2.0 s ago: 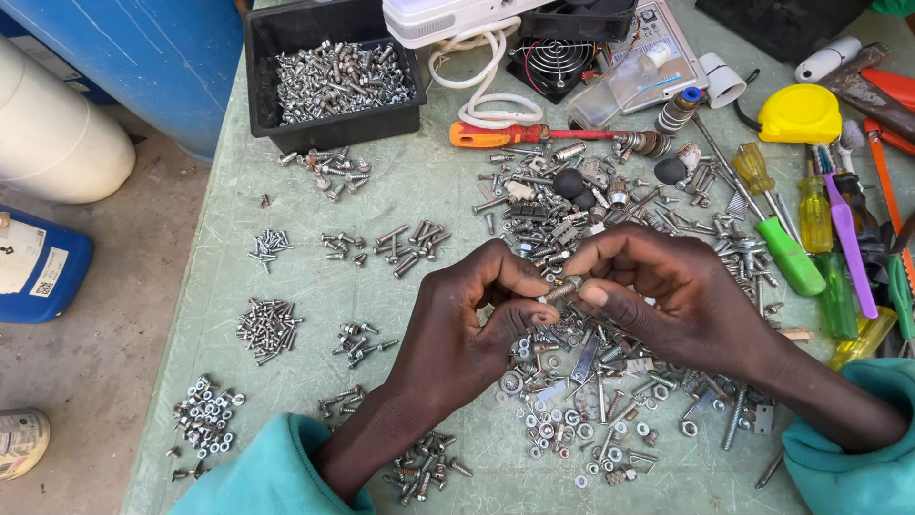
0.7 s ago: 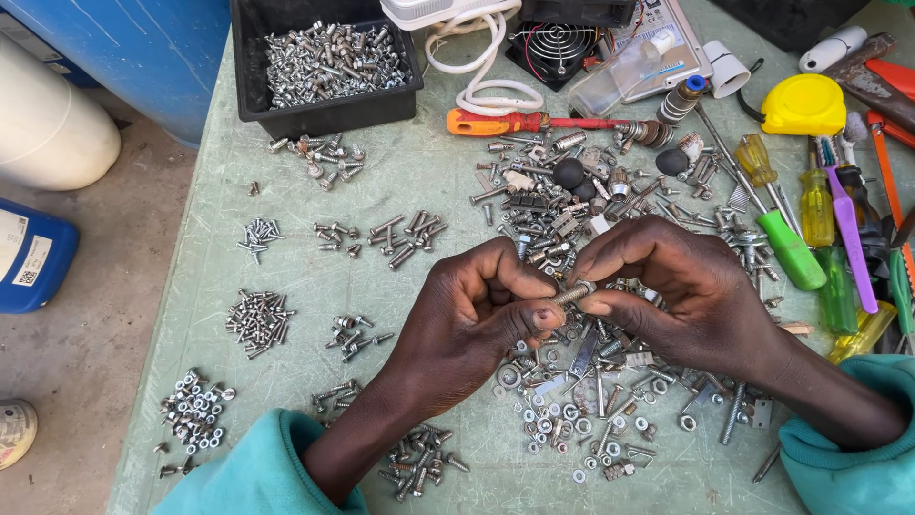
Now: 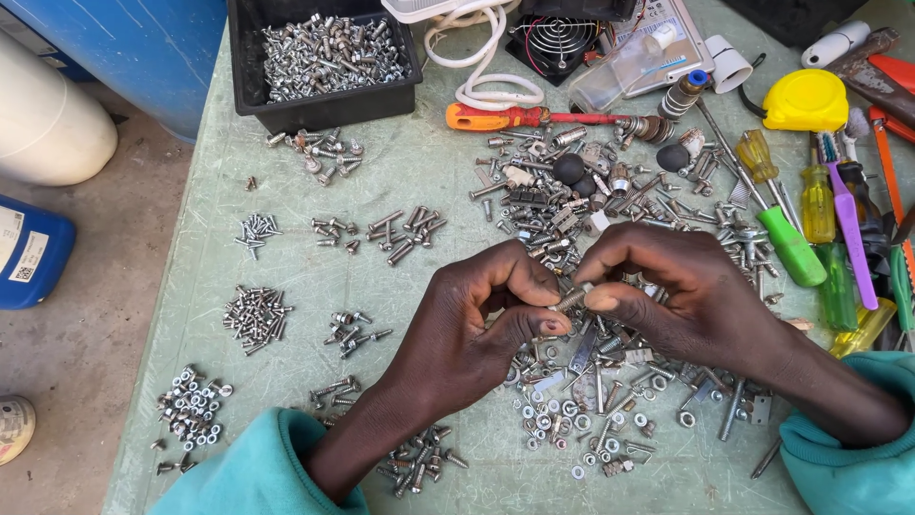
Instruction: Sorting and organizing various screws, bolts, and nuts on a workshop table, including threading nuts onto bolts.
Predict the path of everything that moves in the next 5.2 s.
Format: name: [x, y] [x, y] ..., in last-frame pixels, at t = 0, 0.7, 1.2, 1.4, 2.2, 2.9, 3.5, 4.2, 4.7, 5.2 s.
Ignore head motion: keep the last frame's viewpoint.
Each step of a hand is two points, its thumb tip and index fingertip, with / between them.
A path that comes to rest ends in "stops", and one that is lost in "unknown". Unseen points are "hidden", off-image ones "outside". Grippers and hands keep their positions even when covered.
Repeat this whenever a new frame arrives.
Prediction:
right hand: [589, 298]/[581, 284] [661, 252]/[590, 316] [674, 290]/[573, 267] [647, 285]/[573, 267] [607, 276]/[626, 320] [618, 302]/[577, 287] [624, 295]/[593, 334] [579, 315]/[571, 289] [634, 285]/[598, 322] [579, 336]/[591, 287]

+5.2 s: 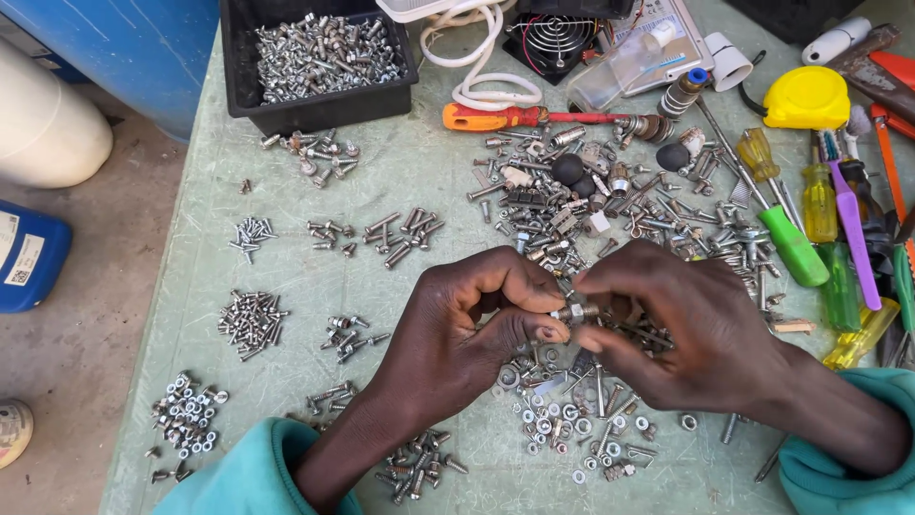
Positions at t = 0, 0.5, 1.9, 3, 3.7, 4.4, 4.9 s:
thick bolt with hex nut: [575, 312] [578, 321] [560, 307] [562, 301] [558, 293] [555, 299] hidden
left hand: [561, 320]/[543, 320] [567, 329]/[547, 327] [563, 320]/[566, 296] [557, 316]/[540, 319] [557, 311]/[546, 283] [561, 319]/[538, 291] [554, 312]/[521, 278]
right hand: [575, 337]/[586, 287] [603, 289]/[600, 336] [586, 316]/[586, 305] [578, 308]/[578, 326] [581, 313]/[576, 268] [574, 310]/[579, 291] [580, 312]/[578, 310]

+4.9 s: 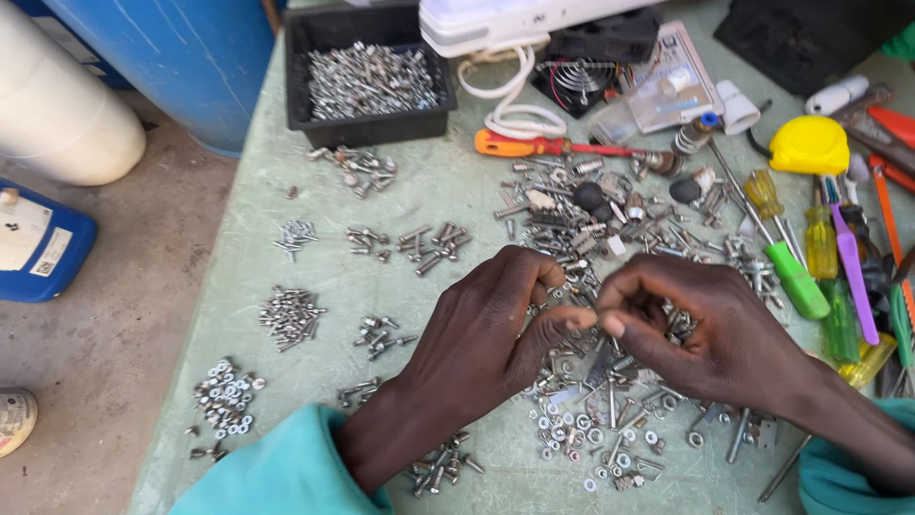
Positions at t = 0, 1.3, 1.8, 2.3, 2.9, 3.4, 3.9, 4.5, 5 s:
left hand: [582, 318]/[551, 289] [604, 351]/[611, 345] [650, 367]/[664, 330] [647, 393]/[665, 343] [638, 399]/[628, 357] [672, 393]/[679, 360] [617, 358]/[652, 348] [330, 151]/[331, 138] [348, 188]/[347, 164]
right hand: [603, 324]/[600, 322] [683, 309]/[674, 299] [713, 325]/[674, 315] [713, 356]/[646, 344] [686, 363]/[663, 348] [681, 386]/[685, 383] [661, 398]/[655, 344] [671, 324]/[660, 302] [672, 311]/[669, 301]

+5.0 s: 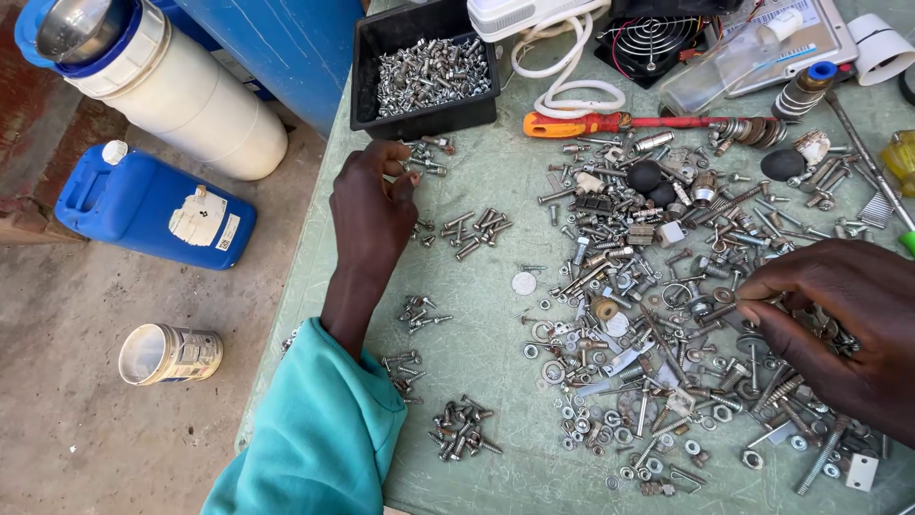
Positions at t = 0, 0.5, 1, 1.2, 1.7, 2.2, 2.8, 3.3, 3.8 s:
short rusty bolt: hidden hidden [447, 149] [454, 156] [465, 159] [477, 180] [476, 184] [472, 178] [472, 178]
left hand: [410, 179]/[408, 157] [476, 169]/[481, 160] [430, 156]/[433, 145] [429, 162]/[441, 159] [436, 169]/[447, 148] [460, 183]/[481, 149] [452, 191]/[476, 142] [449, 168]/[445, 141] [346, 431]/[342, 376]
right hand: [746, 311]/[744, 298] [756, 305]/[748, 301] [781, 324]/[772, 305] [782, 323]/[771, 309] [782, 318]/[772, 306] [771, 318]/[761, 308] [774, 320]/[763, 305] [729, 276]/[729, 283] [762, 286]/[766, 288]

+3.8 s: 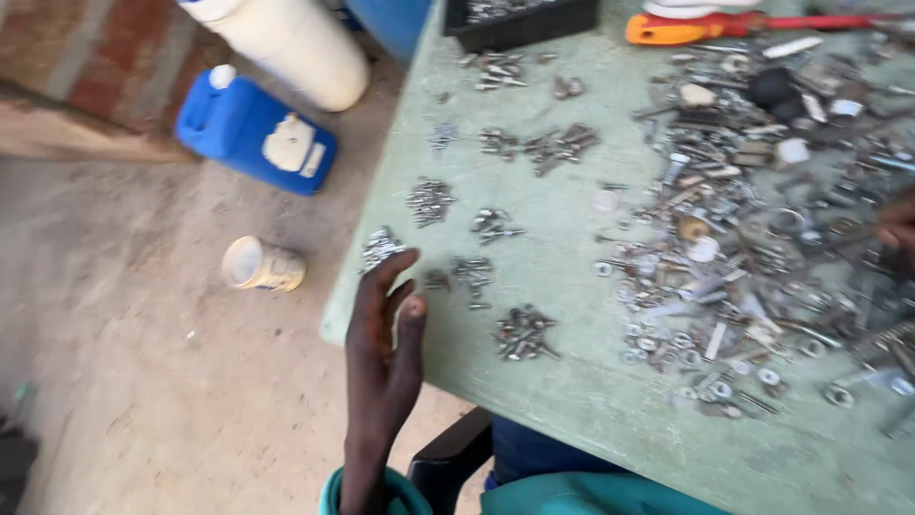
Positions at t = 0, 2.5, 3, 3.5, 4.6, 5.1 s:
left hand: [409, 297]/[407, 255] [350, 242]/[349, 236] [313, 229]/[324, 202] unknown

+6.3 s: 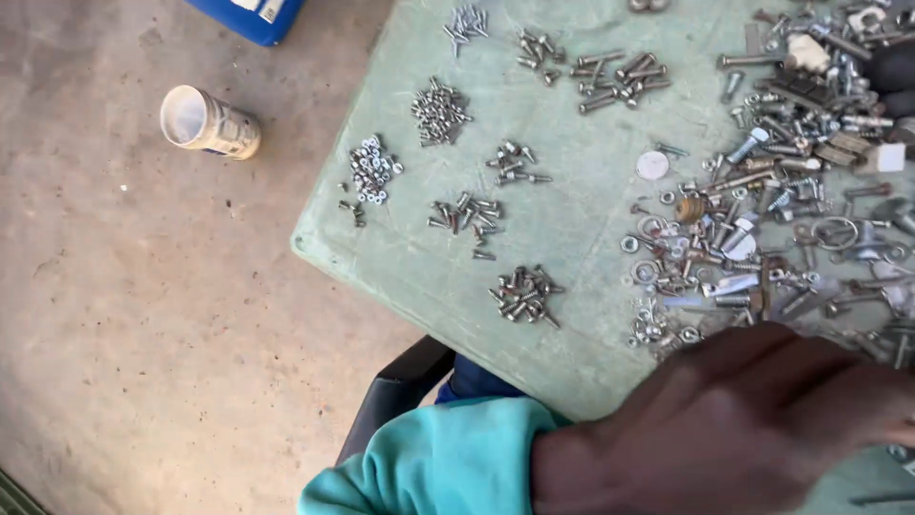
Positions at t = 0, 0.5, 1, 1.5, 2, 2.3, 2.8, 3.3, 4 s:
small steel screw: [670, 304] [524, 304] hidden hidden hidden hidden hidden hidden hidden
shiny hex bolt: hidden hidden hidden hidden outside [865, 129] outside outside outside
left hand: [882, 436]/[903, 397] [520, 317]/[518, 285] [624, 342]/[625, 307] [684, 334]/[694, 319] [679, 335]/[691, 326] [661, 341]/[691, 338] [658, 354]/[688, 349] [647, 352]/[683, 349] [633, 348]/[676, 347]

